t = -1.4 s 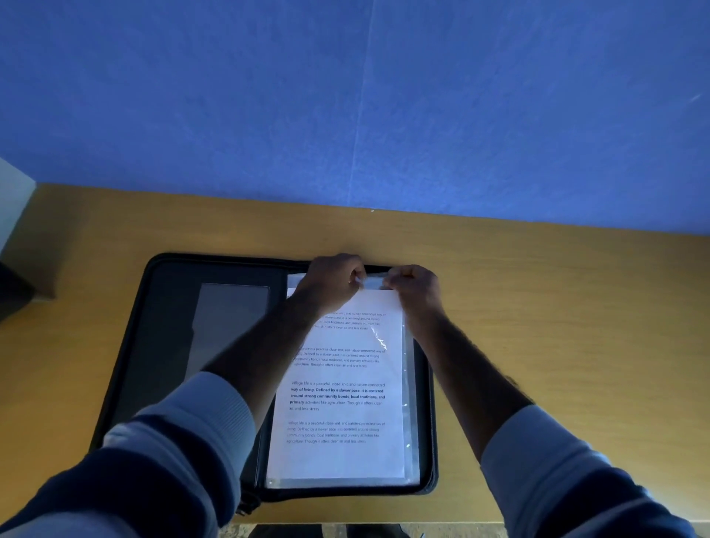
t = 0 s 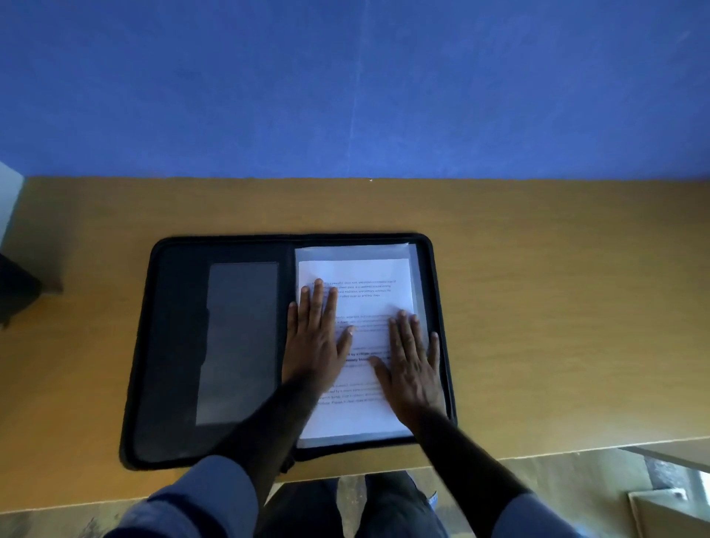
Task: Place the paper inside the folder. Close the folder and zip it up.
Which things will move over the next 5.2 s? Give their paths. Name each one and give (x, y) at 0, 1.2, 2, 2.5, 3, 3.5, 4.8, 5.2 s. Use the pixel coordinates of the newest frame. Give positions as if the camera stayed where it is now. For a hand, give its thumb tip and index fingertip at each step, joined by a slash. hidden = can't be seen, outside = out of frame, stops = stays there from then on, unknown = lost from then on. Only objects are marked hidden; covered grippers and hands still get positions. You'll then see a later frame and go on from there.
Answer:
maroon and black zip folder: (286, 346) (286, 346) (281, 360) (297, 377) (362, 349) (377, 329) (381, 307) (382, 309)
left hand: (348, 327)/(327, 291) (181, 403)/(137, 383) (90, 373)/(99, 371) (64, 443)/(169, 342) (336, 411)/(306, 369) (339, 407)/(299, 368) (270, 437)/(288, 410) (287, 431)/(285, 420)
right hand: (376, 355)/(399, 320) (396, 382)/(418, 339) (218, 383)/(253, 331) (178, 366)/(214, 303) (393, 352)/(382, 308) (441, 379)/(450, 358) (415, 399)/(419, 386) (300, 451)/(315, 437)

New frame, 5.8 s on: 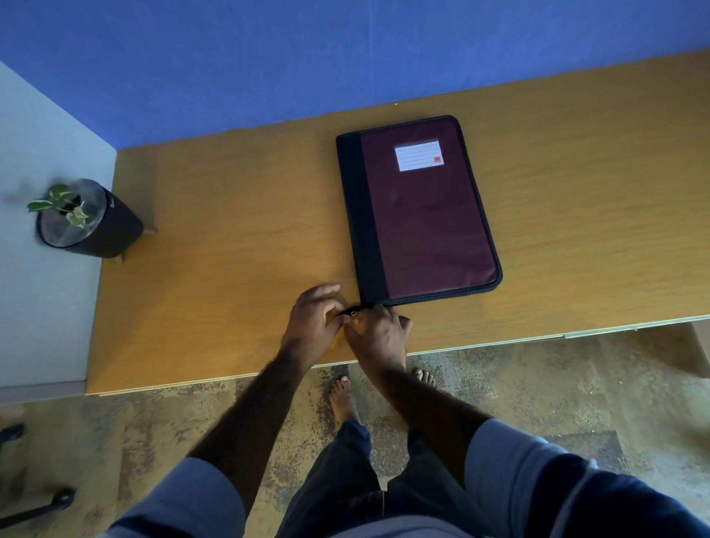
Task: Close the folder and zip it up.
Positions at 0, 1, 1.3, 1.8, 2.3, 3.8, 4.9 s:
left hand: (346, 319)/(345, 315) (337, 314)/(334, 315) (338, 314)/(335, 316) (335, 314)/(334, 318) (498, 296)/(466, 242) (516, 270)/(479, 232) (518, 275)/(484, 237)
right hand: (351, 319)/(356, 322) (391, 311)/(392, 325) (439, 305)/(442, 319) (509, 288)/(509, 296) (505, 284)/(508, 284) (516, 259)/(514, 266) (495, 189)/(494, 194)

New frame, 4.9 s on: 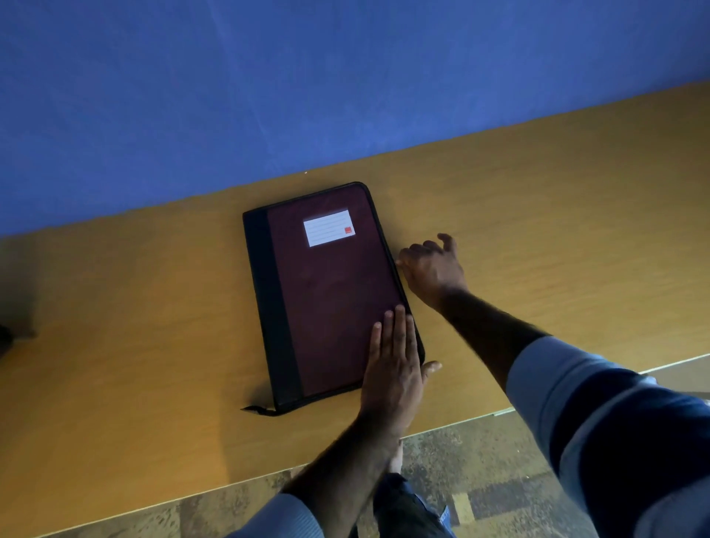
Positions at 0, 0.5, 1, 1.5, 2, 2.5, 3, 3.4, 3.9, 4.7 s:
maroon and black zip folder: (331, 293) (332, 296) (333, 292) (333, 292) (335, 295) (335, 296) (337, 294) (337, 292) (335, 289) (332, 267)
left hand: (434, 359)/(400, 316) (350, 202)/(325, 180) (348, 194)/(342, 181) (347, 188)/(346, 182) (352, 175)/(346, 183) (324, 187)/(315, 189) (264, 199)/(259, 201) (245, 207)/(250, 209) (258, 249)/(255, 254) (267, 276)/(255, 266)
right hand: (407, 262)/(408, 266) (413, 264)/(406, 264) (398, 212)/(396, 214) (367, 174)/(364, 181) (363, 174)/(360, 184) (362, 188)/(366, 188) (365, 185)/(368, 189) (365, 184)/(368, 190) (383, 231)/(387, 227) (397, 267)/(393, 250)

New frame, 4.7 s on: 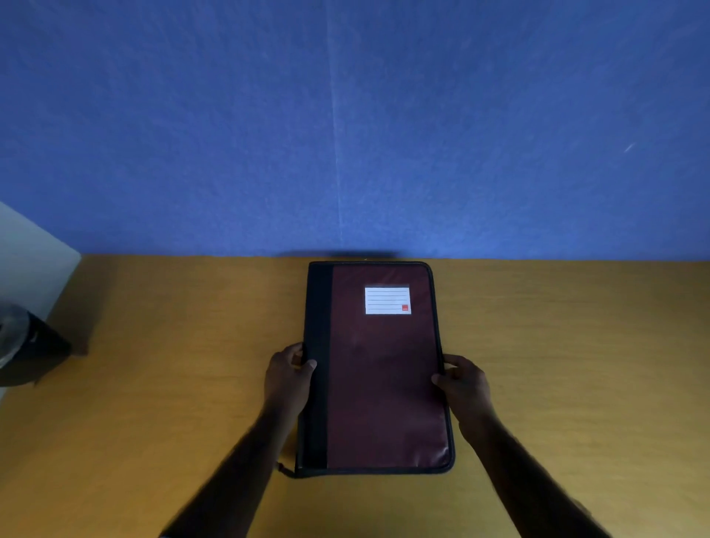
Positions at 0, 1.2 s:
left hand: (311, 357)/(301, 341) (358, 376)/(340, 338)
right hand: (437, 381)/(436, 360) (396, 381)/(417, 347)

